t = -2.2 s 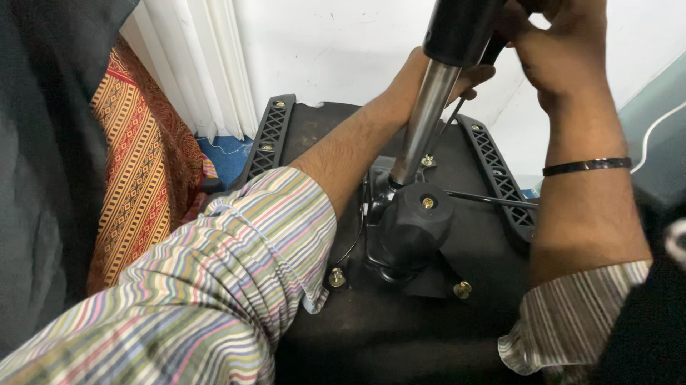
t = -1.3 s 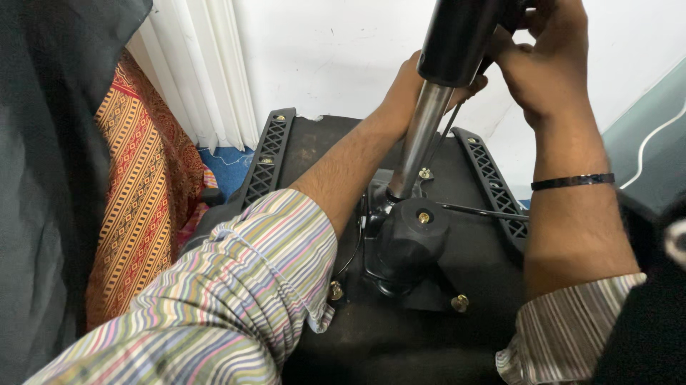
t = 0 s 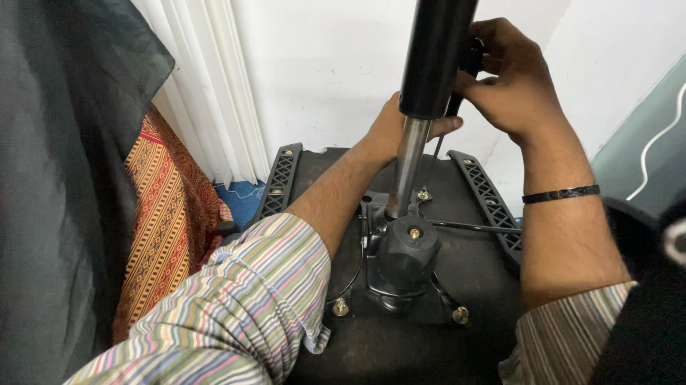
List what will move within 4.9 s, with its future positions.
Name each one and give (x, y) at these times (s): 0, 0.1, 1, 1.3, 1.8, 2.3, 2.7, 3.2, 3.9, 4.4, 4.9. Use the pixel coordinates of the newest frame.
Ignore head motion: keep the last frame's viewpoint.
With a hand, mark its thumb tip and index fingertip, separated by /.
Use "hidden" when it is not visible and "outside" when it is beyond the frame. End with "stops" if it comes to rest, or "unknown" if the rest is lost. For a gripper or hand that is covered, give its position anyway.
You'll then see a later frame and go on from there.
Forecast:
black-handled screwdriver: (452, 108) (450, 110) (452, 108) (456, 108) (454, 112) (450, 112) (451, 110) (452, 112) (460, 122) (455, 117) (455, 115)
left hand: (461, 124)/(444, 118) (462, 126)/(451, 105) (463, 124)/(450, 113) (463, 122)/(453, 112) (466, 124)/(456, 111) (461, 129)/(448, 125) (461, 123)/(449, 118) (460, 126)/(451, 115) (449, 163)/(449, 155) (439, 165)/(449, 164) (437, 167)/(446, 168)
right hand: (441, 75)/(461, 37) (442, 79)/(463, 41) (439, 85)/(449, 42) (452, 79)/(457, 40) (449, 84)/(454, 38) (437, 86)/(453, 38) (449, 87)/(461, 46) (452, 82)/(455, 37) (459, 86)/(471, 55) (450, 72)/(467, 48) (457, 73)/(462, 47)

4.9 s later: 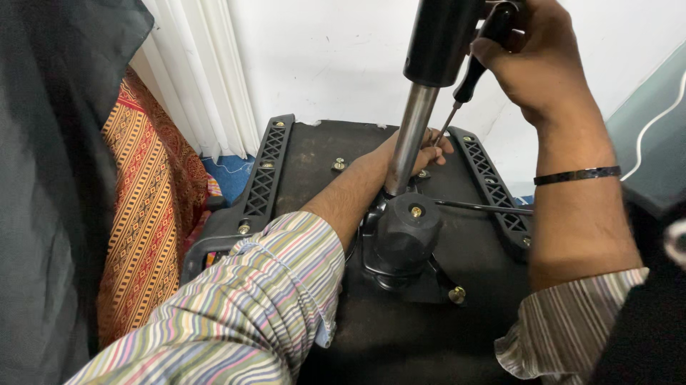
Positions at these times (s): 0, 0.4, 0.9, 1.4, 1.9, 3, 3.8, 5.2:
black-handled screwdriver: (463, 93) (460, 96) (463, 96) (456, 97) (466, 93) (483, 101) (469, 93) (356, 50)
left hand: (439, 150)/(449, 150) (439, 153)/(447, 157) (464, 112)/(456, 117) (468, 114)/(446, 117) (488, 108)/(483, 78) (335, 112)/(343, 141) (330, 136)/(330, 130) (341, 131)/(335, 127)
right hand: (471, 44)/(478, 14) (462, 49)/(474, 10) (476, 37)/(487, 5) (473, 57)/(484, 16) outside/(490, 38) outside/(513, 35) outside/(500, 29) outside

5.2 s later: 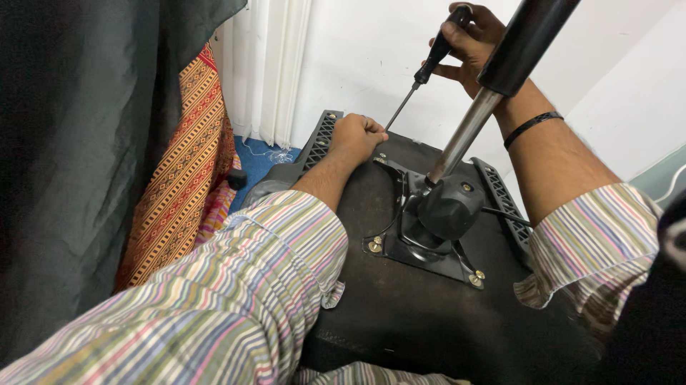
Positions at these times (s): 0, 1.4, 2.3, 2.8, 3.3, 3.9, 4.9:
left hand: (386, 136)/(380, 133) (411, 125)/(391, 112) (437, 86)/(420, 64) (427, 79)/(416, 61) (432, 89)/(418, 75) (431, 89)/(416, 59) (428, 84)/(420, 66)
right hand: (442, 30)/(449, 7) (429, 42)/(436, 29) (438, 38)/(432, 41) (464, 32)/(451, 30) (448, 33)/(456, 11) (453, 25)/(455, 15) (460, 18)/(439, 12)

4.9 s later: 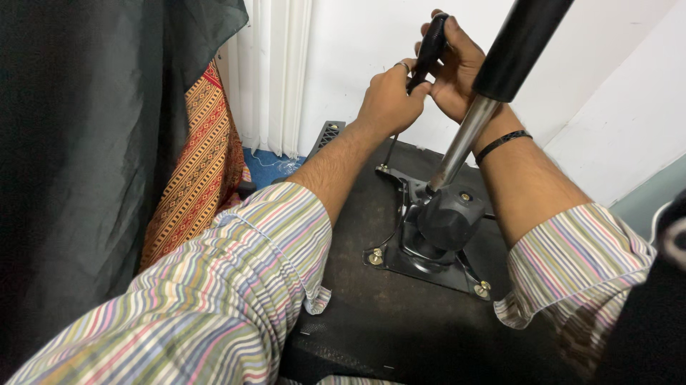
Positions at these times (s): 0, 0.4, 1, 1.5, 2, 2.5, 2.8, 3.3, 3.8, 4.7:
right hand: (452, 25)/(432, 20) (452, 31)/(434, 22) (451, 28)/(434, 20) (480, 24)/(434, 25) (457, 30)/(439, 24) (463, 25)/(441, 28) (458, 32)/(426, 45) (451, 31)/(427, 38) (458, 32)/(432, 28) (481, 18)/(434, 28)

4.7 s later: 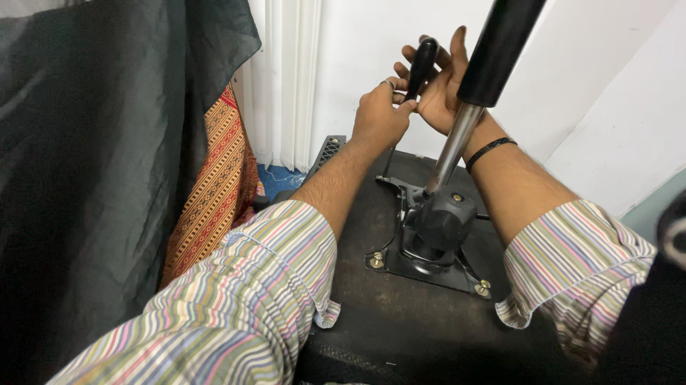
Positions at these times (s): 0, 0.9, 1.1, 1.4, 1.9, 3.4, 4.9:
black-handled screwdriver: (411, 96) (417, 101) (416, 102) (420, 103) (412, 106) (428, 109) (608, 114)
left hand: (412, 105)/(404, 89) (416, 111)/(410, 90) (417, 109)/(412, 93) (422, 112)/(415, 97) (425, 112)/(414, 98) (404, 157)/(401, 156) (401, 186)/(399, 187)
right hand: (465, 36)/(423, 46) (446, 47)/(425, 58) (431, 50)/(424, 55) (446, 41)/(425, 55) (450, 45)/(425, 59) (447, 26)/(453, 61) outside/(673, 80)

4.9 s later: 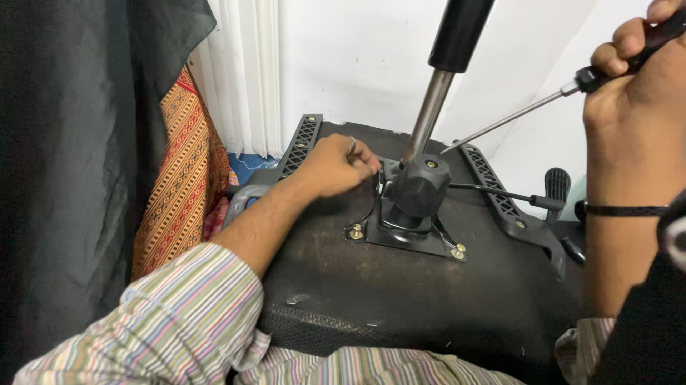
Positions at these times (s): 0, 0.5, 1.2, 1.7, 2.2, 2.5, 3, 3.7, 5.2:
black-handled screwdriver: (587, 79) (421, 100) (394, 111) (388, 110) (388, 116) (377, 117) (384, 123) (392, 120) (387, 124)
left hand: (371, 167)/(371, 168) (373, 196)/(377, 192) (366, 196)/(369, 204) (361, 199)/(366, 205) (369, 191)/(371, 189) (360, 193)/(369, 187) (363, 200)/(372, 197) (371, 198)/(378, 196) (362, 207)/(373, 189)
right hand: outside/(656, 37) outside outside outside outside (431, 8)/outside (416, 26)/outside (430, 1)/outside (389, 33)/outside

